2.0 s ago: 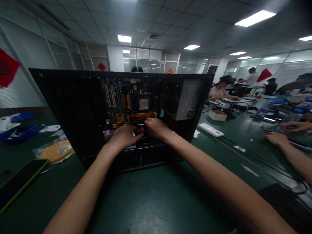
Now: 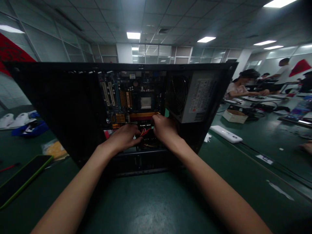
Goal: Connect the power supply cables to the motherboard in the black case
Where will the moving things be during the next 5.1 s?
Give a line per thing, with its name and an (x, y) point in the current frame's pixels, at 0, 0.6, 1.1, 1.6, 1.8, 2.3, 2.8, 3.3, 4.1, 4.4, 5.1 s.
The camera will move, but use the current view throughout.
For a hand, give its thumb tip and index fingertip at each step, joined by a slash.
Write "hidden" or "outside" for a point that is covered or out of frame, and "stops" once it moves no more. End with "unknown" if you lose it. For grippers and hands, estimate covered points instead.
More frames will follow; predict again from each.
multicolored power supply cable bundle: (145, 133) (147, 139) (143, 142) (142, 135) (139, 132) (140, 130) (141, 132) (138, 131) (138, 134) (138, 135) (144, 137)
left hand: (142, 138)/(141, 138) (147, 145)/(144, 148) (140, 136)/(137, 143) (135, 131)/(142, 131) (134, 131)/(143, 123) (134, 117)/(135, 112) (136, 120)/(138, 116) (140, 124)/(142, 119) (140, 127)/(144, 124) (139, 128)/(145, 126) (138, 128)/(142, 127)
right hand: (158, 124)/(153, 122) (156, 122)/(152, 122) (149, 145)/(140, 143) (151, 142)/(143, 140) (146, 128)/(142, 127) (149, 126)/(142, 120) (149, 123)/(139, 117) (147, 123)/(140, 119) (146, 125)/(140, 126) (145, 127)/(142, 127) (156, 134)/(151, 133)

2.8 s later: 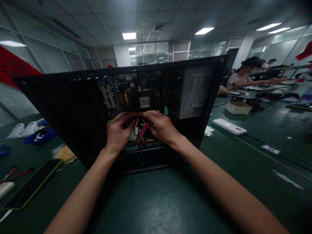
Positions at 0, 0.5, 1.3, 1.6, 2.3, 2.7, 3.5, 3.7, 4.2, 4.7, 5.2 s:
multicolored power supply cable bundle: (141, 131) (138, 130) (138, 133) (139, 134) (145, 136) (144, 135) (145, 136) (145, 136) (145, 136) (144, 133) (144, 133)
left hand: (136, 120)/(137, 116) (139, 124)/(141, 118) (140, 126)/(144, 123) (139, 128)/(145, 125) (139, 128)/(142, 126) (139, 129)/(141, 127) (138, 129)/(140, 128) (138, 129)/(140, 128) (139, 128)/(141, 127) stops
right hand: (149, 122)/(139, 117) (147, 122)/(139, 118) (146, 125)/(141, 125) (146, 126)/(142, 126) (157, 132)/(152, 131) (156, 132)/(151, 130) (155, 133)/(150, 131) (156, 133)/(150, 131) (156, 133)/(150, 132) (151, 127)/(147, 126) (149, 127)/(147, 126)

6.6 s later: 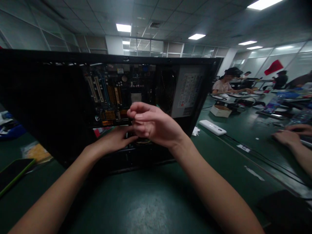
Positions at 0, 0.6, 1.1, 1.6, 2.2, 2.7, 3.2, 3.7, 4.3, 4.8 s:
multicolored power supply cable bundle: (138, 139) (140, 133) (139, 132) (139, 132) (139, 141) (139, 141) (135, 137) (133, 135) stops
left hand: (138, 137)/(139, 135) (138, 137)/(138, 138) (137, 137)/(138, 138) (138, 141)/(140, 143) (138, 137)/(136, 140) (136, 135)/(137, 138) (134, 133)/(138, 123) (133, 132)/(137, 124) (135, 130)/(139, 118) (129, 126)/(132, 123)
right hand: (135, 117)/(131, 109) (194, 89)/(196, 93) (150, 111)/(146, 113) (144, 126)/(141, 128) (145, 147)/(149, 148) (146, 152)/(143, 151) (135, 130)/(134, 132) (138, 133)/(130, 122) (140, 129)/(138, 124) (143, 128)/(137, 124)

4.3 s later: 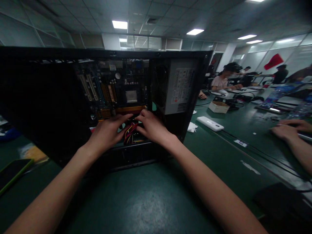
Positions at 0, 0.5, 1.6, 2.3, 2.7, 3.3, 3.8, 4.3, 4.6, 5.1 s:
left hand: (130, 128)/(134, 116) (125, 124)/(128, 121) (127, 126)/(128, 125) (126, 124)/(127, 123) (125, 128)/(125, 130) stops
right hand: (136, 127)/(134, 122) (139, 126)/(133, 122) (139, 133)/(139, 131) (140, 129)/(135, 126) (135, 123)/(135, 123) stops

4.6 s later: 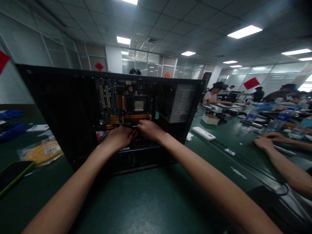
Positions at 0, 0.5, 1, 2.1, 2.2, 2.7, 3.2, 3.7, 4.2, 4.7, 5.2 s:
multicolored power supply cable bundle: (135, 135) (135, 135) (135, 134) (135, 134) (135, 133) (137, 134) (141, 139) (142, 144) (135, 136) (136, 135) (137, 133)
left hand: (130, 134)/(130, 136) (131, 135)/(131, 136) (130, 135)/(131, 136) (135, 136)/(134, 134) (136, 137)/(134, 134) (136, 137)/(131, 140) (143, 143)/(136, 148) (142, 140)/(136, 148) (129, 131)/(134, 130) (134, 128)/(135, 127) (134, 121)/(135, 117)
right hand: (140, 129)/(138, 129) (140, 129)/(138, 129) (140, 129)/(139, 129) (141, 129)/(138, 128) (143, 129)/(137, 127) (141, 129)/(136, 129) (140, 130)/(136, 132) (146, 151)/(138, 150) (141, 135)/(137, 134) (141, 132)/(139, 131) (142, 129)/(139, 126)

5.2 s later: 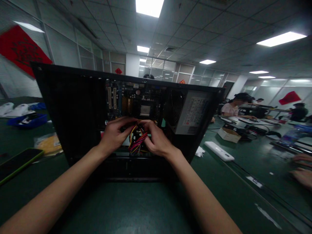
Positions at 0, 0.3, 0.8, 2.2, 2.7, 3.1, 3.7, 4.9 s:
left hand: (136, 125)/(138, 122) (139, 131)/(141, 125) (135, 136)/(138, 134) (135, 136)/(136, 134) (135, 135)/(136, 134) (136, 134)/(136, 133) (133, 134)/(132, 135) (137, 142)/(132, 145)
right hand: (144, 136)/(141, 132) (144, 137)/(140, 132) (148, 138)/(144, 136) (148, 142)/(145, 139) (148, 141)/(145, 138) (145, 135)/(143, 135) (144, 134)/(143, 134) (147, 137)/(142, 136)

